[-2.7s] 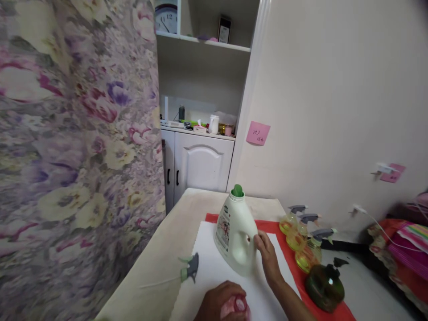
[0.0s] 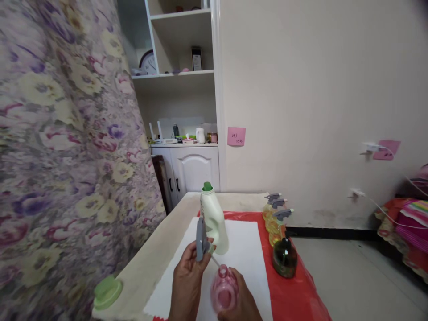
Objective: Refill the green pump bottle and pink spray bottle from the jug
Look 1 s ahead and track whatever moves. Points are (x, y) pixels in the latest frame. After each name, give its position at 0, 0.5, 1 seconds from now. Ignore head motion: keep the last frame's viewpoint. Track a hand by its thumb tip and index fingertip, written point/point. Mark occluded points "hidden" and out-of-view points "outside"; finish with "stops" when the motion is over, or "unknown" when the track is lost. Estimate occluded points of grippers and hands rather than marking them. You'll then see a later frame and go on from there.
grey and green trigger spray head with tube: (202, 241) (220, 258) (222, 255)
left hand: (210, 250)/(206, 241) (227, 269)/(223, 261) (226, 268)/(224, 258)

